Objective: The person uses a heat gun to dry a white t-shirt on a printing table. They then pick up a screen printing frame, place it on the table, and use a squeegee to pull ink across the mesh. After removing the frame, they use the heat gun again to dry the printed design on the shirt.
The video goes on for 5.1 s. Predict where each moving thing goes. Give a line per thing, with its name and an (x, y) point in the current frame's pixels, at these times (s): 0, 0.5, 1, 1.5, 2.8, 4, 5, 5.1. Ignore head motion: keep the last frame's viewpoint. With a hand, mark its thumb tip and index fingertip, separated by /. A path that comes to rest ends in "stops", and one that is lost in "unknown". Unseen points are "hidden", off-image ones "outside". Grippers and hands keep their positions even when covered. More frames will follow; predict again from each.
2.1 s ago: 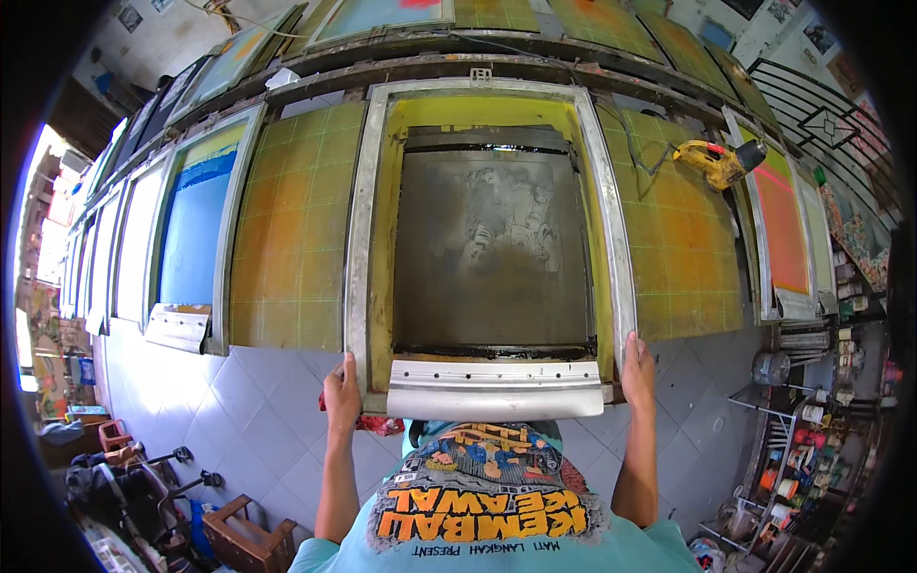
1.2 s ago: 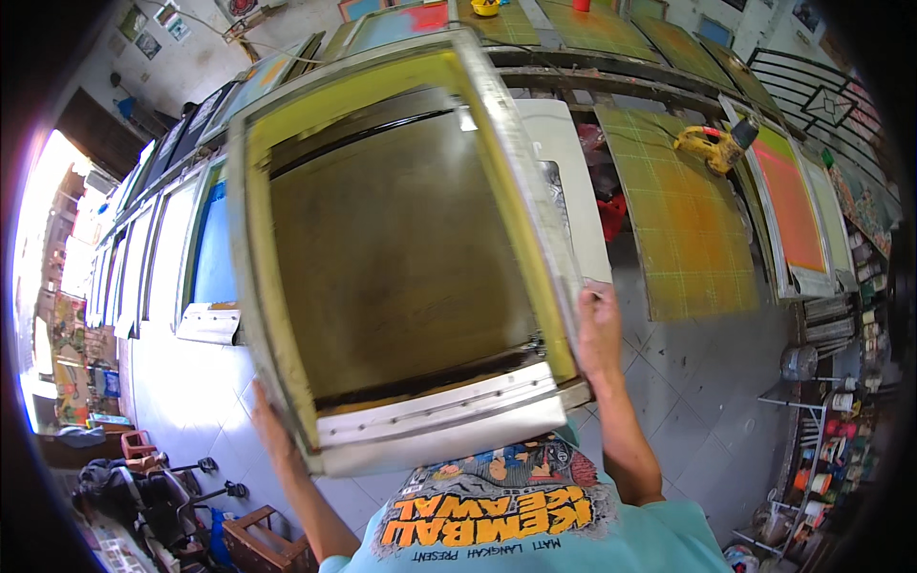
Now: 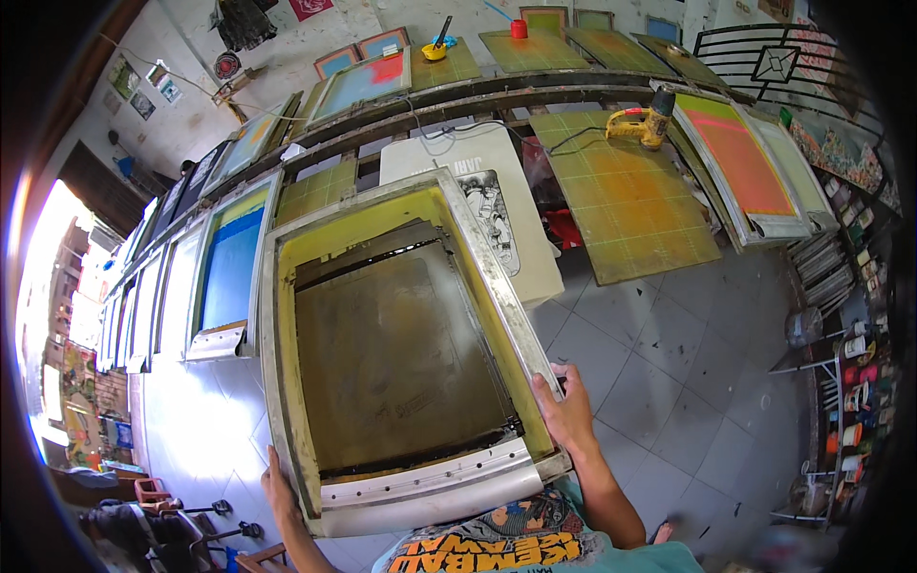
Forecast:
aluminium screen printing frame with black ink: (398, 348) (334, 415) (316, 442) (500, 504) (814, 509) hidden hidden hidden
metal-handled squeegee: (430, 493) (406, 547) (363, 560) outside (736, 537) hidden hidden hidden
left hand: (267, 445)/(285, 461) (246, 532)/(269, 527) (234, 510)/(255, 520) (356, 497)/(363, 494) (793, 430)/(775, 431) unknown
right hand: (530, 377)/(550, 370) (469, 434)/(492, 411) (459, 485)/(474, 471) outside outside unknown

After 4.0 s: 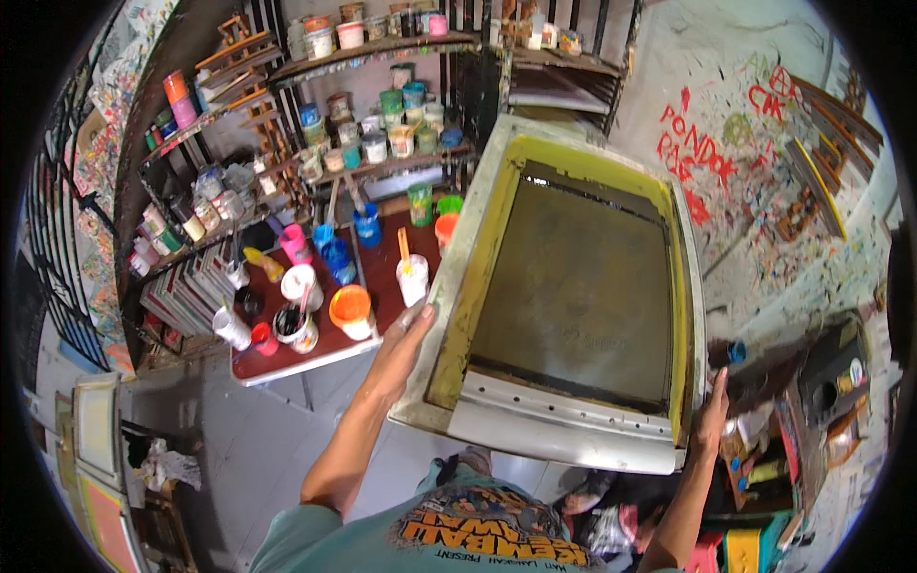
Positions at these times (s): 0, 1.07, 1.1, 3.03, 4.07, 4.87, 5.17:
aluminium screen printing frame with black ink: (570, 294) (608, 157) (609, 155) (571, 116) hidden hidden hidden
metal-handled squeegee: (562, 427) (648, 228) (649, 226) hidden hidden hidden hidden
left hand: (431, 313)/(428, 305) (561, 171)/(536, 184) (565, 171)/(538, 182) (561, 155)/(553, 166) (501, 270)/(479, 276) outside outside
right hand: (726, 373)/(701, 371) (702, 176)/(698, 191) (702, 175)/(697, 190) (652, 177)/(652, 155) (595, 183)/(602, 154) (342, 551)/outside (270, 559)/(290, 568)

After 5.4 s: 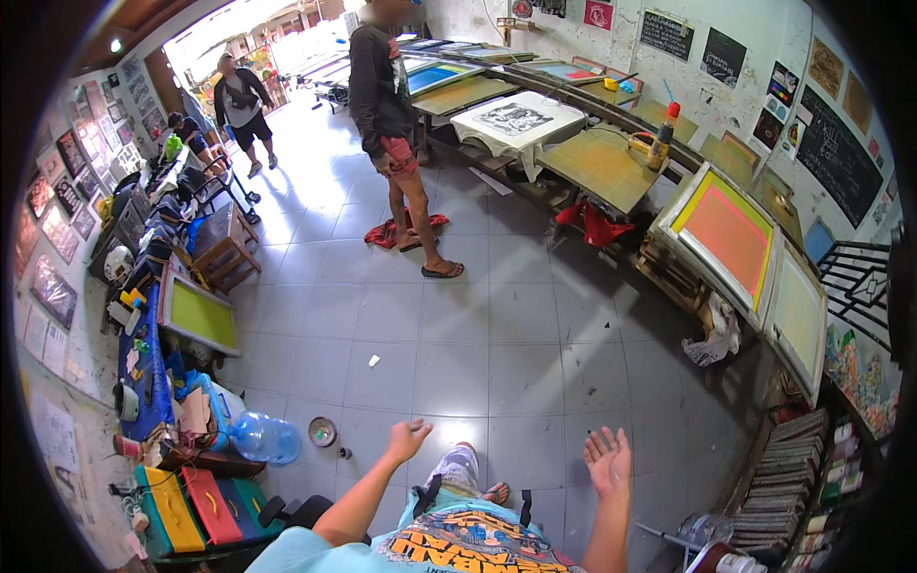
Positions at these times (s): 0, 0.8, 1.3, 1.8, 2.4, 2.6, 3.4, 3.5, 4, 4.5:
yellow and black heat gun: (656, 152) (656, 152) (656, 152) (663, 155) (577, 62) (528, 65) (516, 75) (514, 75) (499, 74) (499, 80)
left hand: (431, 427)/(425, 426) (432, 262)/(430, 279) (444, 228)/(441, 245) (431, 224)/(429, 239) (432, 145)/(431, 150) (458, 132)/(452, 130) (482, 127)/(473, 122) stops
right hand: (623, 430)/(602, 428) (630, 227)/(622, 232) (657, 181)/(653, 195) (664, 177)/(662, 184) (608, 98)/(613, 95) (560, 107)/(564, 107) (550, 109)/(553, 110) (548, 110)/(551, 112) (534, 110)/(536, 111) (534, 115)/(537, 116)

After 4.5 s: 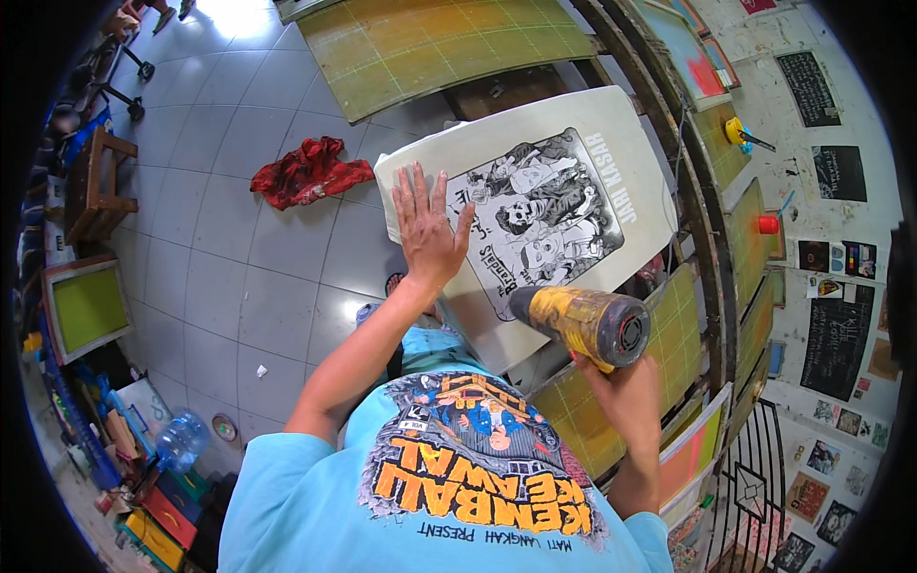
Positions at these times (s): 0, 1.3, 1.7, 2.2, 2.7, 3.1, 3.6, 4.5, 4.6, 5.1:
yellow and black heat gun: (583, 319) (558, 305) (537, 297) (529, 277) (528, 268) (521, 245) (511, 229) (501, 204) (499, 210) (474, 195)
left hand: (472, 206)/(442, 173) (431, 203)/(406, 173) (426, 205)/(397, 176) (424, 203)/(393, 177) (428, 235)/(418, 199) (441, 251)/(417, 205) (463, 280)/(422, 211) (460, 273)/(407, 208) (460, 272)/(406, 208) (457, 275)/(406, 216)
right hand: (584, 361)/(591, 345) (573, 346)/(580, 333) (567, 331)/(577, 322) (564, 309)/(571, 295) (557, 297)/(569, 283) (555, 282)/(566, 269) (547, 265)/(560, 250) (543, 246)/(554, 228) (545, 248)/(556, 230) (527, 231)/(537, 212)

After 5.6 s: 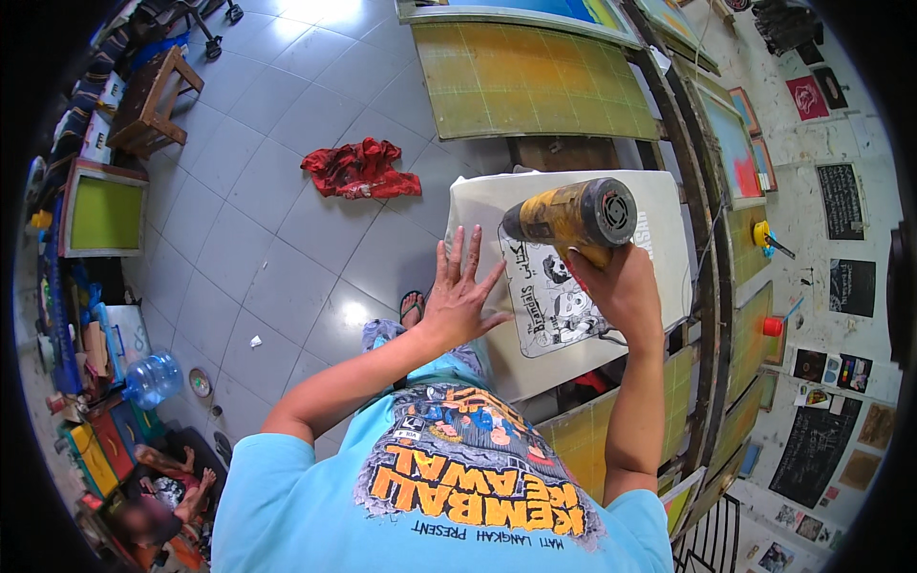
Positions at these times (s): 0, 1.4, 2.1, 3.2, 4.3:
yellow and black heat gun: (570, 216) (603, 355) (618, 371) (648, 360) (634, 346)
left hand: (510, 316)/(507, 262) (507, 356)/(522, 303) (539, 315)/(539, 241) (536, 297)/(537, 256) unknown
right hand: (572, 253)/(588, 247) (597, 390)/(605, 382) (610, 402)/(617, 396) (636, 386)/(645, 380) (623, 375)/(632, 371)

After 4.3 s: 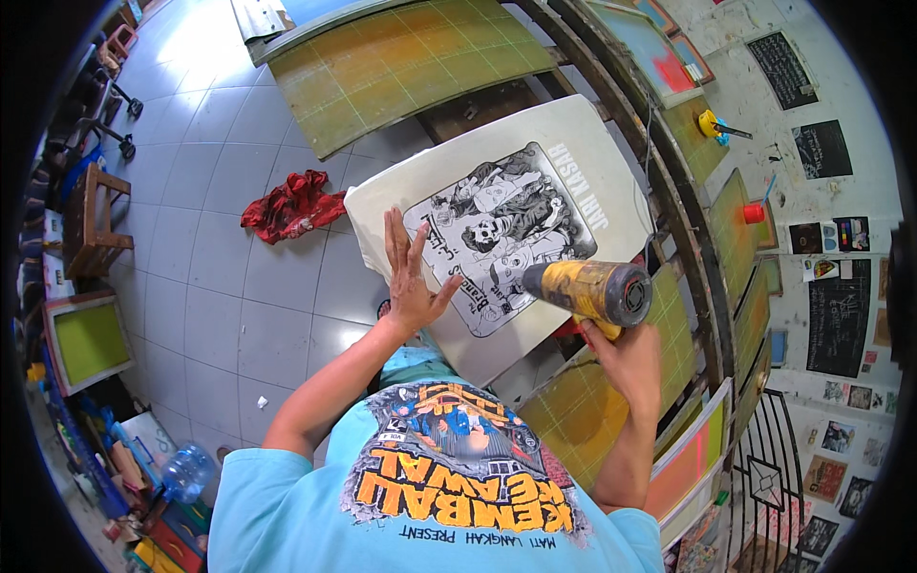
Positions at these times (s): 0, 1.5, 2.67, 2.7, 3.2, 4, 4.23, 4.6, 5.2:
yellow and black heat gun: (589, 289) (544, 244) (515, 193) (519, 187) (498, 182) (536, 164) (535, 165) (547, 152) (542, 165)
right hand: (586, 325)/(597, 316) (548, 282)/(565, 275) (528, 234)/(545, 221) (528, 231)/(547, 218) (504, 214)/(525, 206) (530, 200)/(551, 197) (536, 198)/(555, 197) (545, 185)/(562, 183) (548, 193)/(561, 191)

